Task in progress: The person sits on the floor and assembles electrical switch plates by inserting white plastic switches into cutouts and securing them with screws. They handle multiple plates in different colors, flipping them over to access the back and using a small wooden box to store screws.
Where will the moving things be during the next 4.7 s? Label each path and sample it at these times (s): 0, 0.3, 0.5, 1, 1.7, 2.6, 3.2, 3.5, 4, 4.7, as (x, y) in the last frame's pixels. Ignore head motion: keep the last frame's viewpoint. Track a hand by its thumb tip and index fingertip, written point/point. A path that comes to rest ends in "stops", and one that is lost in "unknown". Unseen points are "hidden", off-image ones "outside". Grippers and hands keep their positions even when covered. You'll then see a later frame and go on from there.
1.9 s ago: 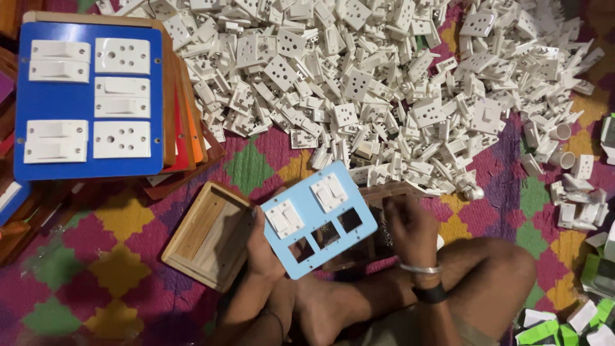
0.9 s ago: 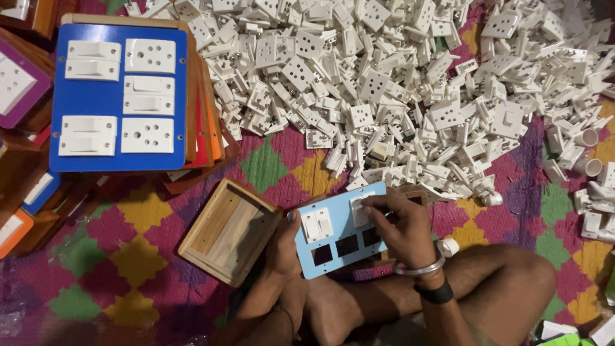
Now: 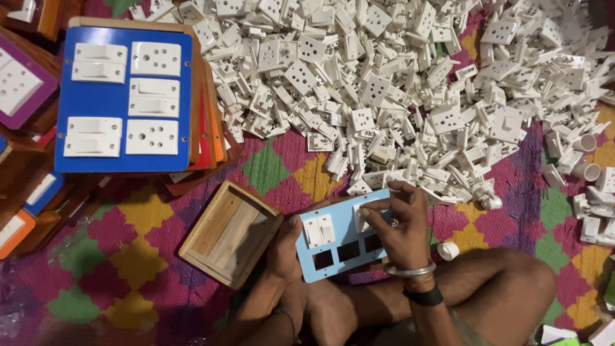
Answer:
light blue switch plate with cream back: (346, 235) (345, 234) (338, 225) (340, 225) (338, 227) (333, 223) (337, 224) (339, 225) (342, 227) (339, 232)
left hand: (295, 218)/(328, 207) (292, 212)/(319, 204) (277, 208)/(307, 194) (283, 206)/(312, 194) (285, 209)/(314, 195) (275, 207)/(304, 193) (281, 209)/(309, 195) (286, 208)/(315, 195) (292, 211)/(317, 198) (281, 212)/(315, 202)
right hand: (367, 214)/(373, 205) (369, 207)/(387, 193) (395, 225)/(398, 215) (399, 241)/(403, 233) (408, 219)/(406, 212) (401, 244)/(397, 236) (403, 239)/(403, 228) (394, 238)/(394, 228) (368, 221)/(363, 216) (358, 230)/(370, 217)

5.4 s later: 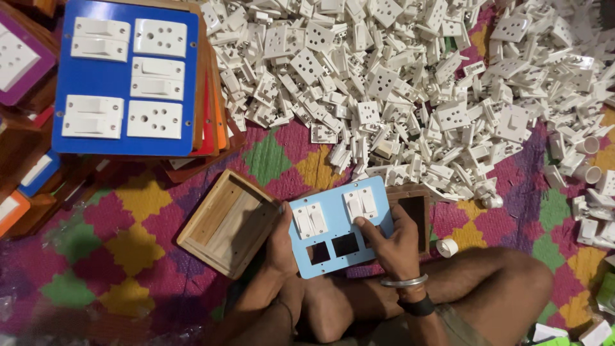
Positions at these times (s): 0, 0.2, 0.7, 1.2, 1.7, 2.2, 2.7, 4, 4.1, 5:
light blue switch plate with cream back: (341, 228) (340, 229) (360, 243) (303, 228) (288, 210) (296, 214) (299, 218) (290, 214) (290, 214) (300, 216)
left hand: (285, 204)/(318, 194) (302, 209)/(282, 179) (357, 259)/(377, 220) (312, 227)/(333, 214) (283, 204)/(320, 192) (294, 209)/(321, 203) (295, 215)/(319, 212) (283, 206)/(322, 197) (283, 205)/(320, 192) (295, 210)/(328, 212)
right hand: (359, 219)/(369, 214) (384, 212)/(381, 195) (395, 210)/(385, 195) (407, 201)/(391, 194) (347, 245)/(349, 238) (353, 219)/(351, 213) (351, 207)/(347, 205) (336, 231)/(342, 226) (352, 231)/(355, 232) (360, 244)/(359, 241)

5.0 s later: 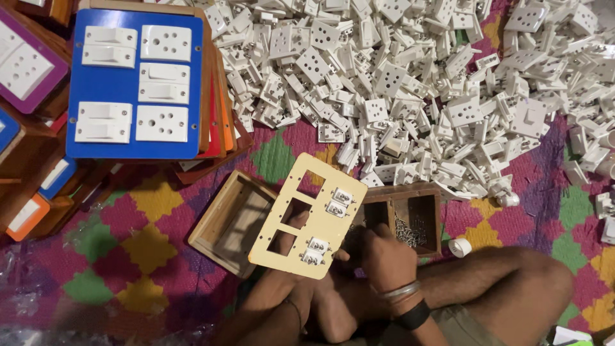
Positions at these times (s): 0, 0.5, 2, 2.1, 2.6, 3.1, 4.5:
right hand: (370, 243)/(369, 241) (357, 244)/(355, 241) (354, 217)/(353, 212) (351, 217)/(354, 213) (346, 215)/(352, 218) (351, 217)/(353, 212) (351, 221)/(354, 215)

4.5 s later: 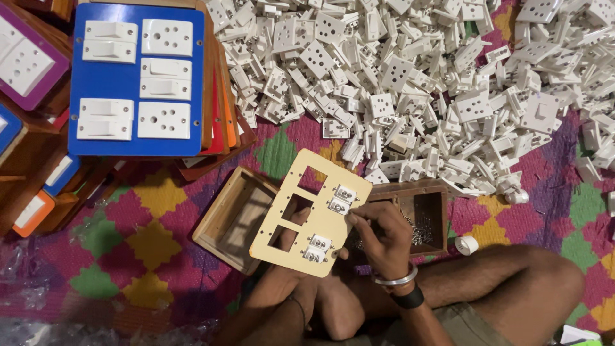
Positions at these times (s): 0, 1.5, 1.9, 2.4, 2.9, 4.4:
light blue switch plate with cream back: (311, 212) (310, 214) (309, 212) (304, 210) (306, 212) (327, 230)
left hand: (303, 208)/(334, 205) (302, 205)/(335, 202) (300, 205)/(336, 202) (296, 199)/(323, 190) (300, 199)/(334, 191) (335, 226)/(342, 197)
right hand: (356, 218)/(358, 212) (348, 212)/(359, 221) (355, 217)/(355, 208) (340, 244)/(338, 227) (379, 221)/(378, 224) (369, 212)/(368, 204)

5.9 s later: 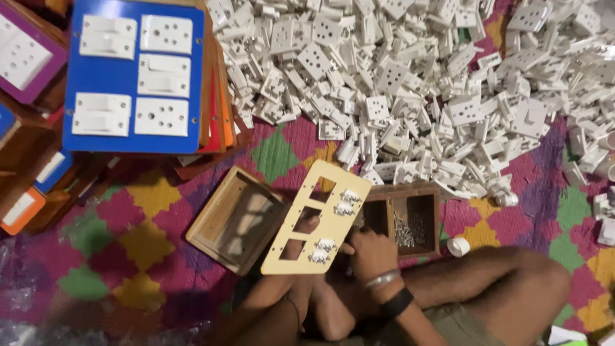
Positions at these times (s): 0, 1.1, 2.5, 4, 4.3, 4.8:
light blue switch plate with cream back: (316, 218) (325, 223) (331, 232) (338, 211) (341, 215) (359, 213)
white five-pin socket: (465, 110) (465, 110) (465, 110) (465, 110) (470, 115) (363, 234)
left hand: (315, 211)/(330, 196) (332, 226)/(334, 205) (339, 233)/(343, 216) (277, 195)/(314, 185) (290, 190)/(320, 188) (303, 196)/(332, 187)
right hand: (355, 241)/(356, 243) (371, 228)/(370, 219) (363, 204)/(374, 204) (437, 170)/(431, 173) (452, 111)/(478, 105) (385, 235)/(382, 220)

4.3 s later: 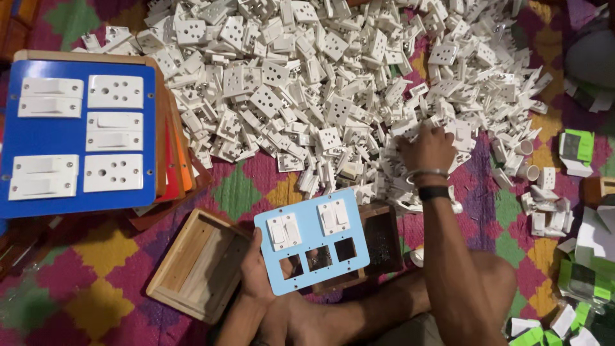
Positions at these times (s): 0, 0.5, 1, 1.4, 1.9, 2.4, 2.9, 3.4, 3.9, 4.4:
light blue switch plate with cream back: (311, 241) (328, 237) (336, 236) (333, 236) (314, 227) (326, 230) (322, 225) (320, 223) (321, 226) (326, 227)
white five-pin socket: (411, 136) (334, 258) (304, 269) (308, 267) (293, 262) (305, 261) (305, 259) (303, 258) (301, 260) (320, 262)
left hand: (257, 224)/(287, 218) (272, 227)/(299, 215) (281, 231)/(305, 221) (272, 232)/(297, 218) (248, 227)/(280, 208) (266, 224)/(303, 213) (262, 229)/(291, 210) (260, 228)/(288, 209) (263, 230)/(292, 214) (268, 229)/(294, 215)
right hand: (397, 132)/(417, 126) (354, 255)/(350, 241) (315, 268)/(313, 251) (328, 273)/(326, 257) (375, 250)/(375, 237) (393, 240)/(397, 235) (323, 277)/(318, 269) (350, 273)/(347, 274) (306, 276)/(310, 238) (330, 265)/(330, 275)

